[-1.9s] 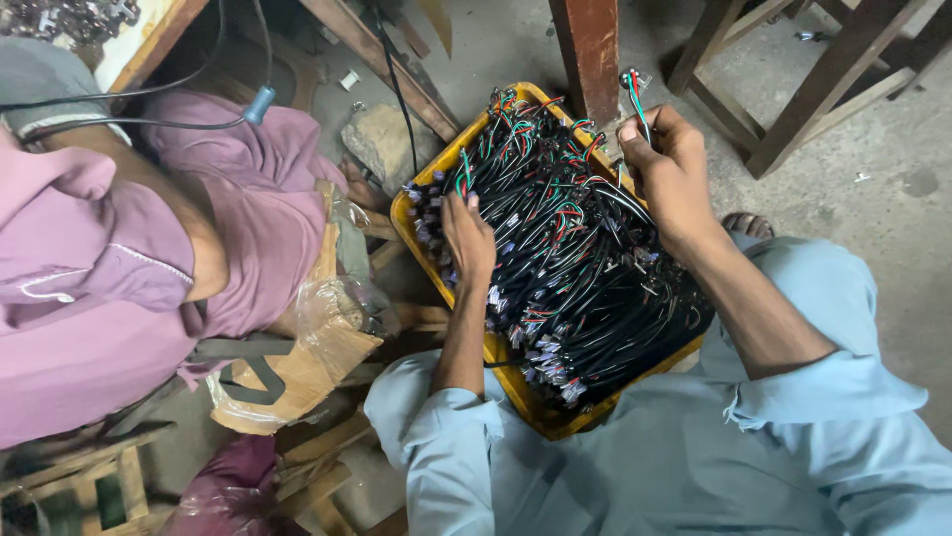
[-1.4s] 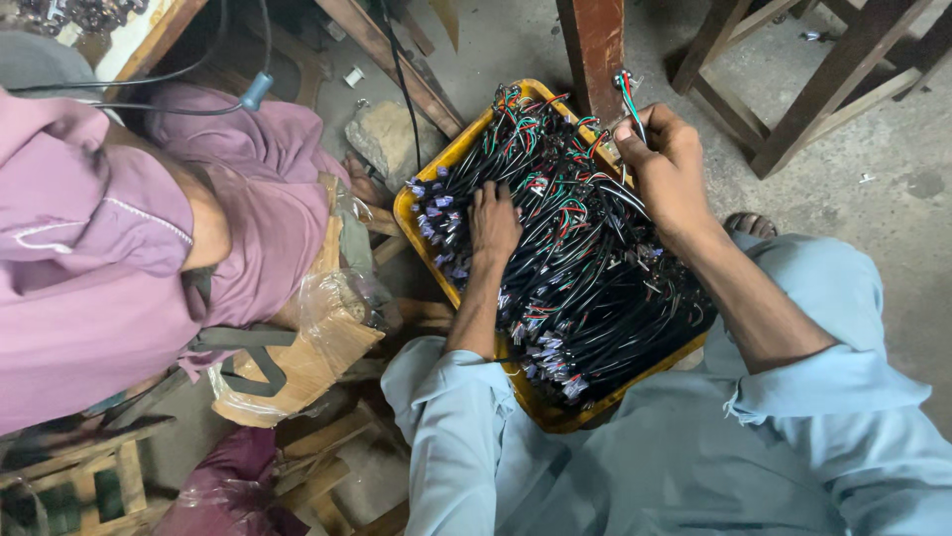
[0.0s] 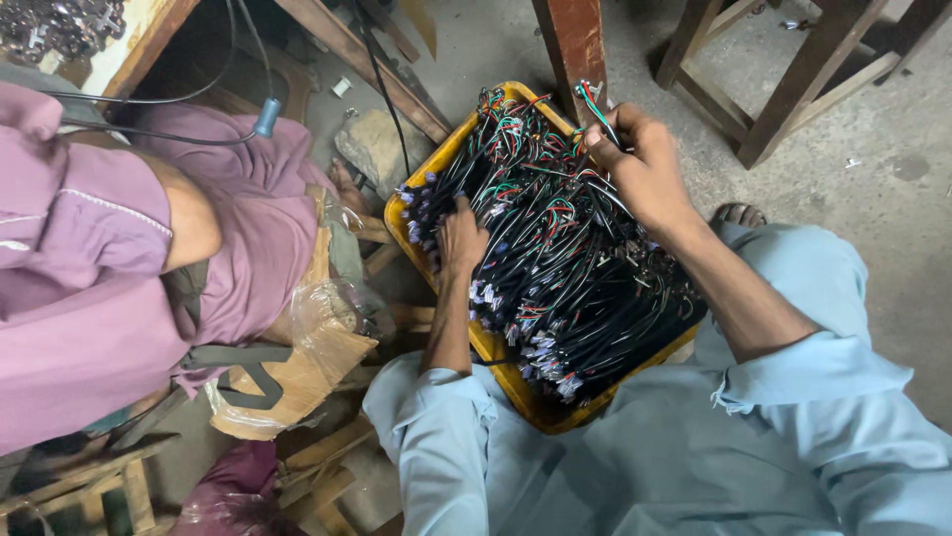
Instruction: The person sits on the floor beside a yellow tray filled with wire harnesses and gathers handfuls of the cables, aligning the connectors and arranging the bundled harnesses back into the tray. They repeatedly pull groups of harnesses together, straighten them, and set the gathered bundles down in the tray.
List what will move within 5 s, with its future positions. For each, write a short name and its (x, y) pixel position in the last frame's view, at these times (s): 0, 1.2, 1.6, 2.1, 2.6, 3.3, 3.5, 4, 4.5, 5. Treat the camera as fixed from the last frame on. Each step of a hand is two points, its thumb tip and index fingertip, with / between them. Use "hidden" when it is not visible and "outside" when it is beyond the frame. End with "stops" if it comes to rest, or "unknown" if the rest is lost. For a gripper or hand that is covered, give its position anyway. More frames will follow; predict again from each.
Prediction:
large bundle of black wire harnesses: (610, 141) (572, 197) (543, 224) (505, 250) (517, 255) (506, 249) (502, 250) (507, 250) (501, 264) (493, 268)
left hand: (482, 216)/(465, 200) (482, 242)/(490, 256) (472, 233)/(491, 231) (501, 230)/(504, 232) (501, 230)/(516, 225) (471, 234)/(492, 221) (469, 229)/(480, 225) (485, 234)/(487, 227) (469, 235)/(467, 239) (457, 235)/(489, 228)
right hand: (591, 135)/(600, 147) (555, 189)/(559, 193) (540, 181)/(532, 197) (505, 225)/(511, 244) (508, 220)/(508, 227) (488, 254)/(495, 235) (490, 281)/(506, 248) (499, 246)/(511, 233) (487, 275)/(501, 260) (476, 292)/(498, 258)

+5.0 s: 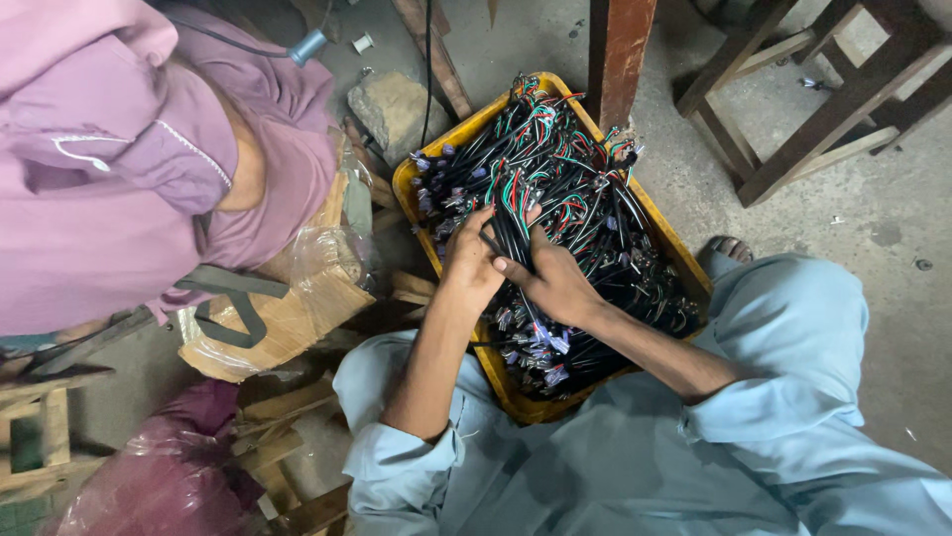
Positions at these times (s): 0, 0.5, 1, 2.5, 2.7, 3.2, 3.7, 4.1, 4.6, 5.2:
large bundle of black wire harnesses: (518, 246) (737, 162) (816, 130) (790, 130) (782, 134) (774, 131) (776, 134) (772, 132) (802, 151) (721, 175)
single black wire harness: hidden hidden hidden hidden hidden hidden hidden (553, 207) (523, 209) (448, 259)
left hand: (487, 207)/(520, 206) (551, 197)/(554, 197) (653, 186)/(591, 147) (663, 186)/(660, 187) (621, 211)/(619, 214) (632, 199)/(592, 195) (614, 185)/(597, 178) (576, 164)/(561, 163) (496, 178)/(492, 150) (424, 239)/(432, 234)
right hand: (500, 265)/(524, 237) (716, 130)/(720, 121) (823, 90)/(823, 95) (804, 90)/(804, 100) (791, 95)/(794, 106) (780, 94)/(783, 98) (786, 93)/(789, 97) (782, 96)/(784, 103) (819, 116)/(815, 121) (697, 145)/(709, 137)

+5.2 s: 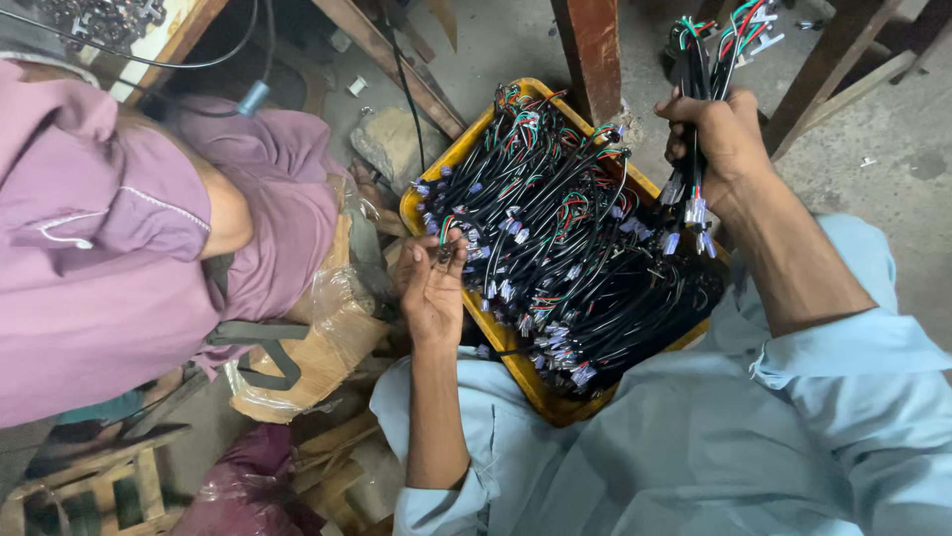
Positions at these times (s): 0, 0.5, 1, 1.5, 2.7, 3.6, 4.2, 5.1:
large bundle of black wire harnesses: (699, 134) (677, 146) (677, 148) (681, 140) (680, 139) (693, 134) (677, 148) (677, 138)
single black wire harness: (454, 268) (461, 260) (456, 258) (321, 145) outside outside outside outside
left hand: (422, 253)/(430, 247) (472, 249)/(453, 224) (488, 242)/(480, 226) (460, 161)/(436, 119) (406, 119)/(385, 18) (536, 212)/(532, 203) (551, 239)/(538, 226) (246, 38)/(216, 28)
right hand: (668, 109)/(678, 100) (644, 127)/(656, 117) (646, 130)/(656, 117) (650, 119)/(660, 106) (651, 121)/(654, 110) (659, 116)/(669, 105) (642, 131)/(649, 122) (641, 122)/(652, 111)

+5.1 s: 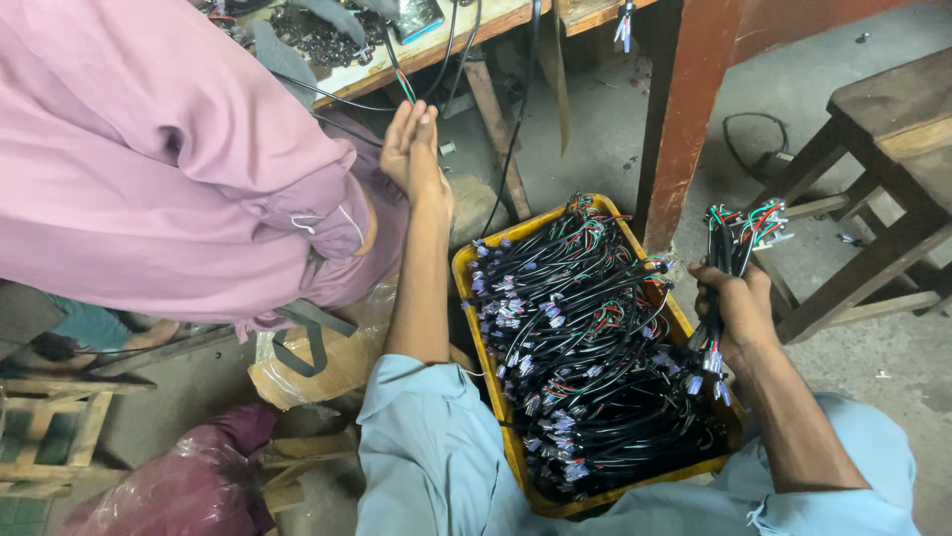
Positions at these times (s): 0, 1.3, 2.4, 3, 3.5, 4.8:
large bundle of black wire harnesses: (718, 295) (688, 308) (727, 304) (732, 311) (727, 309) (724, 307)
left hand: (424, 107)/(403, 92) (592, 303)/(596, 300) (524, 357)/(528, 353) (526, 441)/(527, 435) (537, 392)/(531, 401) (576, 407)/(573, 417)
right hand: (693, 272)/(704, 267) (664, 280)/(672, 282) (699, 294)/(714, 291) (705, 297)/(720, 295) (702, 296)/(714, 294) (692, 301)/(703, 295)

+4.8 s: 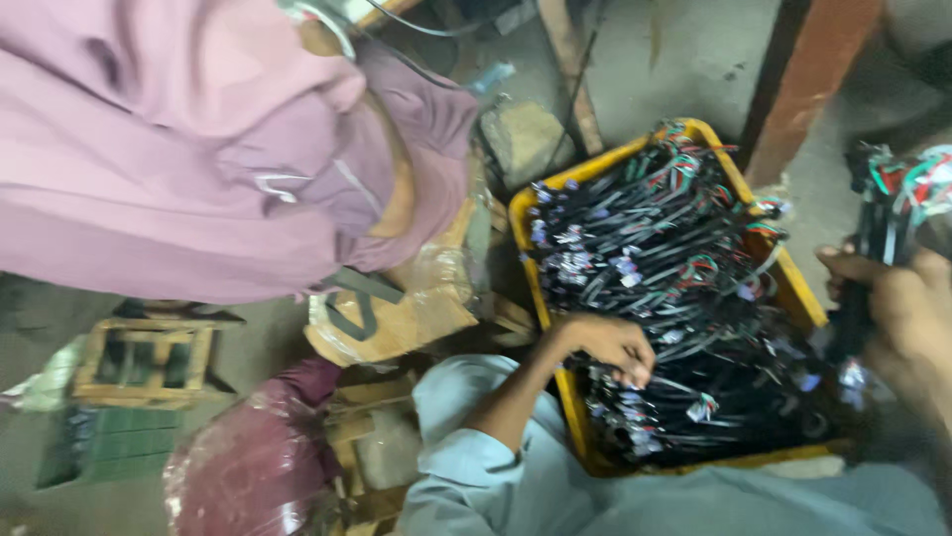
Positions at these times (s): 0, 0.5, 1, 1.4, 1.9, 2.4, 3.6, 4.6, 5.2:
large bundle of black wire harnesses: (878, 275) (884, 278) (887, 281) (887, 284) (896, 283) (907, 316) (737, 394) (702, 402) hidden
left hand: (654, 385)/(649, 394) (643, 337)/(652, 338) (623, 367)/(628, 364) (686, 365)/(704, 354) (692, 388)/(701, 363) (700, 382)/(708, 369) (683, 417)/(684, 386) (642, 432)/(630, 401) (661, 290)/(643, 281)
right hand: (827, 265)/(845, 258) (837, 261)/(861, 259) (836, 263)/(869, 259) (840, 264)/(870, 264) (855, 264)/(882, 263) (872, 307)/(873, 289) (762, 365)/(750, 362) (685, 418)/(688, 392) (645, 421)/(647, 383)

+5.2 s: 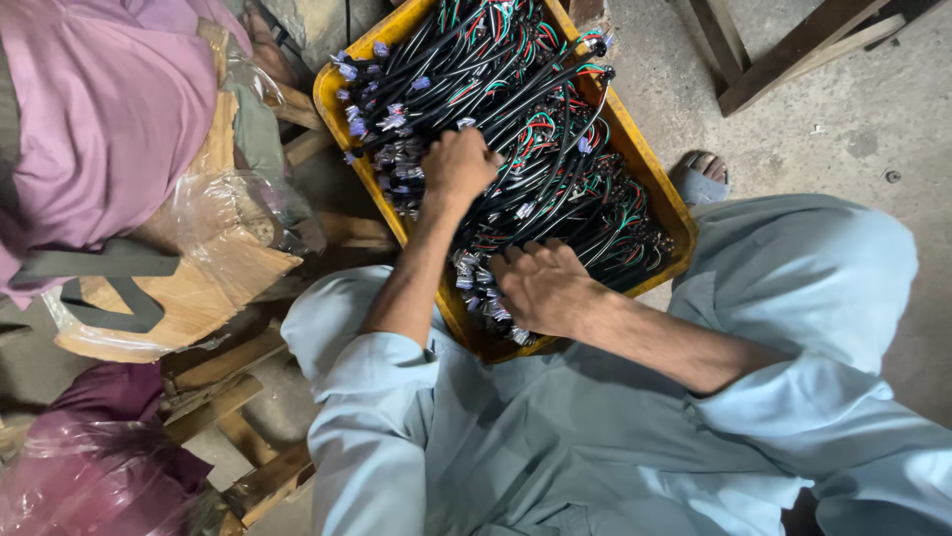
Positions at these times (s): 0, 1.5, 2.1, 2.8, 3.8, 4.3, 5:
small bunch of black wire harnesses: hidden hidden hidden (563, 139) (560, 141) (568, 122) (586, 111)
left hand: (498, 157)/(478, 151) (498, 135)/(489, 119) (507, 106)/(499, 93) (540, 156)/(544, 144) (556, 172)/(534, 144) (558, 138)/(549, 130) (566, 143)/(576, 128)
right hand: (506, 300)/(500, 262) (500, 326)/(489, 292) (495, 310)/(486, 287) (486, 317)/(484, 308) (500, 325)/(471, 305) (493, 312)/(483, 301) (489, 318)/(470, 302)

